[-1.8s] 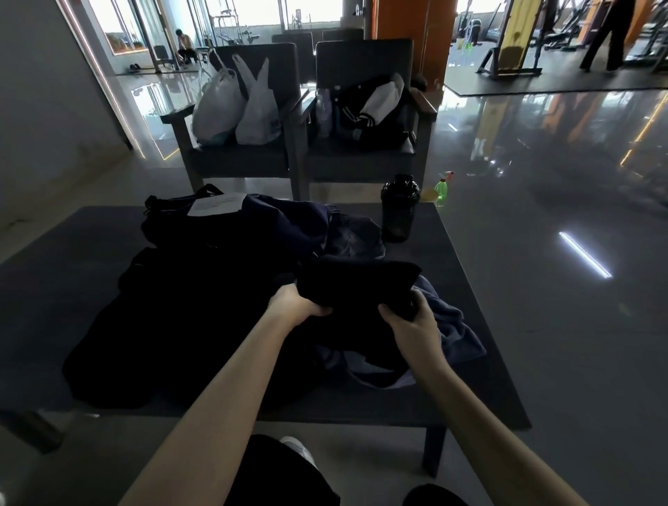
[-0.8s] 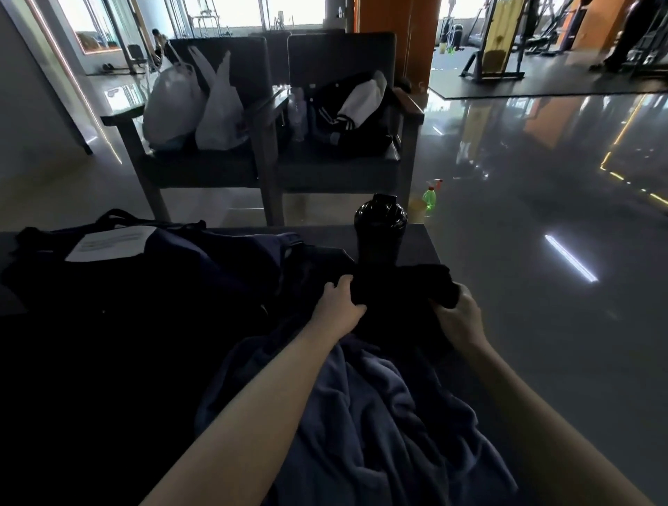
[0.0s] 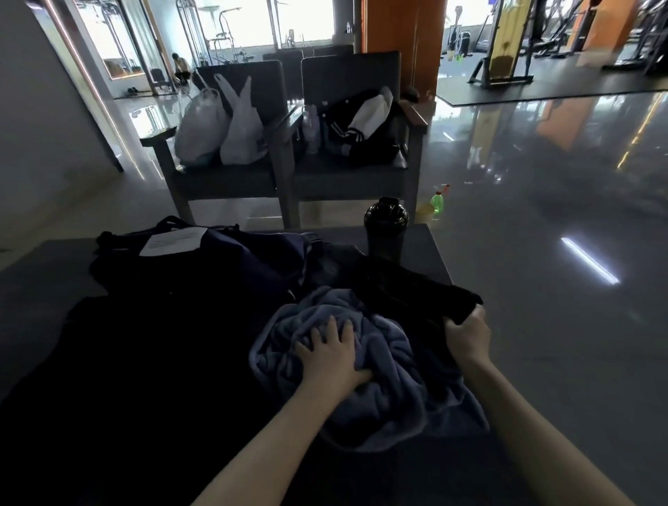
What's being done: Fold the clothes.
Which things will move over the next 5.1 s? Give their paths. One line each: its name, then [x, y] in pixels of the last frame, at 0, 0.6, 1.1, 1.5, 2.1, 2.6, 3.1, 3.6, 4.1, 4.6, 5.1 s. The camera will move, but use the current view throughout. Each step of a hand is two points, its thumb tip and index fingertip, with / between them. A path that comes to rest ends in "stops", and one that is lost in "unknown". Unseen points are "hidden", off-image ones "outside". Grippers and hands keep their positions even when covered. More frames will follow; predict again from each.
small folded black garment: [423, 300] [421, 295] [426, 305] [422, 318] stops
blue-gray garment: [350, 367] [331, 329] [322, 324] [261, 350] stops
black T-shirt with white stripes: [188, 391] [188, 391] [188, 391] [188, 391] [194, 410] [192, 422] [220, 408] [216, 428] [262, 398] [268, 416] [298, 402]
left hand: [372, 367]/[347, 316] [370, 348]/[329, 299] [345, 336]/[321, 293] [229, 350]/[218, 326] [149, 372]/[113, 368] [127, 367]/[118, 386] [145, 349]/[131, 357] [200, 356]/[207, 309] [200, 446]/[186, 377] [214, 375]/[200, 381] [232, 416]/[208, 372]
right hand: [450, 318]/[474, 308] [430, 321]/[437, 297] [420, 336]/[432, 316] [371, 347]/[372, 319] [225, 411]/[231, 383] [243, 408]/[254, 370] [290, 344]/[293, 336] [208, 372]/[201, 366] [307, 334]/[291, 339] [325, 371]/[336, 319] [364, 344]/[373, 351]

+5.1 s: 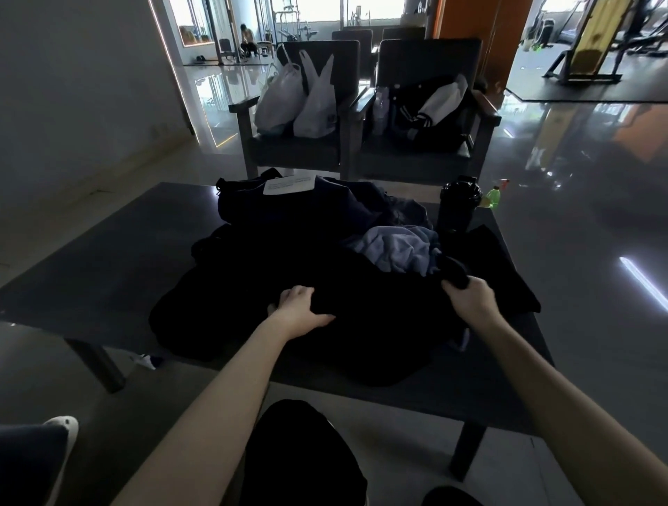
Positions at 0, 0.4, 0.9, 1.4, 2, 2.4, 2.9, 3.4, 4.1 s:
black T-shirt with white stripes: [378, 321] [371, 324] [384, 317] [385, 320] [419, 324] [414, 320] [446, 314] [430, 309] [447, 362]
left hand: [335, 317]/[313, 287] [329, 304]/[329, 294] [307, 275]/[309, 276] [380, 262]/[381, 254] [373, 273]/[378, 274] [419, 238]/[414, 244] [395, 298]/[390, 285] [377, 245]/[363, 251] [412, 218]/[436, 211]
right hand: [442, 282]/[446, 291] [412, 295]/[434, 264] [445, 267]/[434, 263] [385, 269]/[383, 253] [479, 287]/[459, 270] [417, 260]/[413, 258] [506, 216]/[494, 210] [559, 225]/[574, 252] [455, 237]/[452, 268]

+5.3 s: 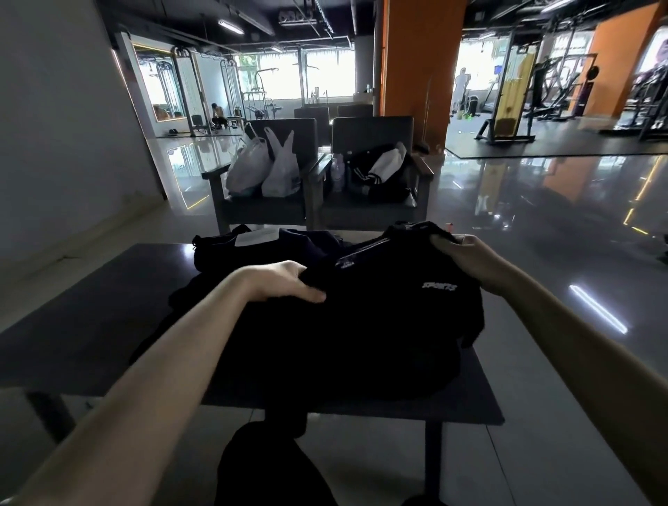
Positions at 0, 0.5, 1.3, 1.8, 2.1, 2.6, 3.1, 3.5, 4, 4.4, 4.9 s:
black T-shirt with white stripes: [376, 318] [372, 320] [357, 317] [350, 331] [359, 324] [366, 347] [367, 356] [366, 357] [364, 358] [360, 323] [364, 336]
left hand: [323, 300]/[319, 297] [310, 256]/[305, 257] [278, 240]/[277, 238] [303, 256]/[305, 259] [299, 248]/[301, 238] [320, 300]/[311, 289] [314, 352]/[294, 340] [290, 386]/[256, 381] [267, 366]/[262, 360] [279, 302]/[269, 298] [274, 361]/[262, 350]
right hand: [428, 239]/[424, 252] [462, 255]/[453, 254] [421, 248]/[431, 250] [424, 267]/[418, 255] [427, 265]/[429, 249] [402, 297]/[405, 287] [421, 359]/[426, 343] [445, 391]/[468, 379] [466, 383]/[472, 374] [445, 297]/[445, 298] [455, 368]/[460, 364]

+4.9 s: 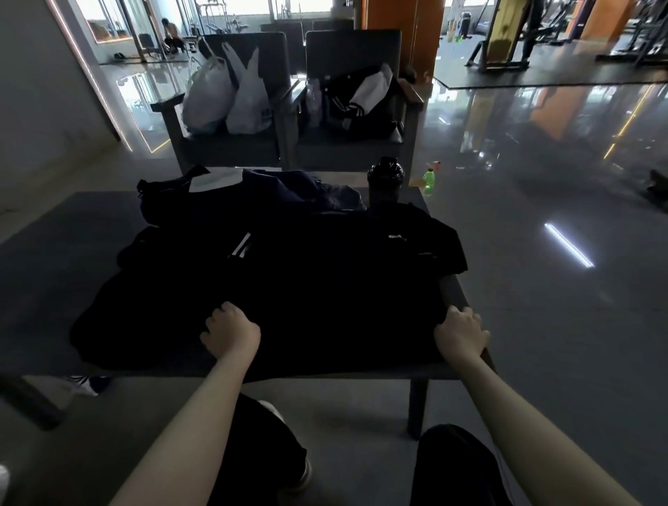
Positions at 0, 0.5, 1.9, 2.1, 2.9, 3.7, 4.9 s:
black T-shirt with white stripes: [347, 292] [336, 314] [343, 284] [341, 277] [340, 276] [337, 283] [348, 293]
left hand: [244, 325]/[229, 313] [229, 304]/[243, 297] [197, 279]/[197, 282] [211, 233]/[213, 250] [221, 234]/[223, 236] [241, 305]/[235, 299] [273, 277]/[261, 256]
right hand: [446, 322]/[451, 316] [445, 301]/[436, 276] [484, 280]/[485, 305] [482, 249]/[478, 276] [456, 233]/[450, 249] [423, 315]/[429, 322] [430, 278]/[449, 272]

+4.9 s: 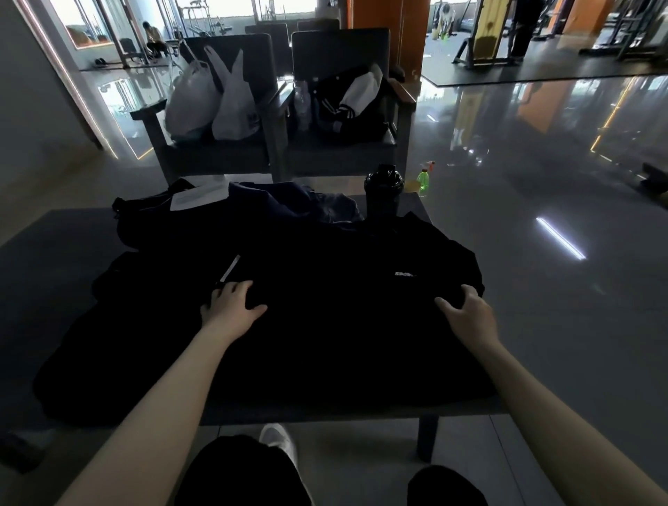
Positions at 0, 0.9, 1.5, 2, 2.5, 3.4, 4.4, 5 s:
black T-shirt with white stripes: [350, 318] [355, 318] [372, 319] [370, 319] [369, 320] [354, 322] [319, 322] [300, 318]
left hand: [265, 305]/[251, 281] [260, 279]/[254, 267] [376, 279]/[375, 264] [374, 263]/[375, 270] [389, 255]/[402, 247] [376, 248]/[365, 247] [247, 264]/[234, 264] [243, 263]/[244, 261]
right hand: [439, 299]/[459, 290] [473, 286]/[474, 290] [484, 274]/[480, 275] [418, 304]/[424, 315] [428, 281]/[446, 267] [381, 321]/[378, 318] [339, 264]/[342, 246] [307, 235]/[312, 230]

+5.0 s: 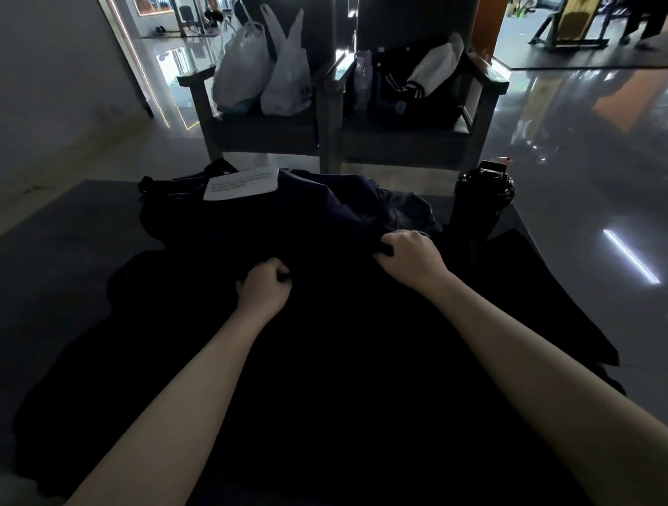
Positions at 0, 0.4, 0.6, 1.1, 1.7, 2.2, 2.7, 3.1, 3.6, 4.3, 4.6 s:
black T-shirt with white stripes: [355, 360] [356, 359] [361, 356] [359, 362] [363, 372] [390, 375] [385, 370] [399, 361] [411, 360] [431, 395] [428, 398]
left hand: [289, 276]/[290, 273] [302, 273]/[296, 249] [319, 282]/[330, 228] [286, 269]/[280, 259] [294, 275]/[298, 263] [319, 373]/[347, 348] [267, 294]/[273, 287] [348, 351]/[351, 340] [381, 383]/[378, 341] [316, 480]/[333, 398] [272, 441]/[294, 408]
right hand: [376, 250]/[381, 242] [387, 246]/[398, 269] [383, 258]/[394, 254] [394, 242]/[398, 243] [371, 218]/[375, 233] [338, 295]/[360, 237] [384, 228]/[378, 215] [366, 259]/[377, 228] [384, 276]/[395, 237] outside/[510, 420] outside/[558, 446]

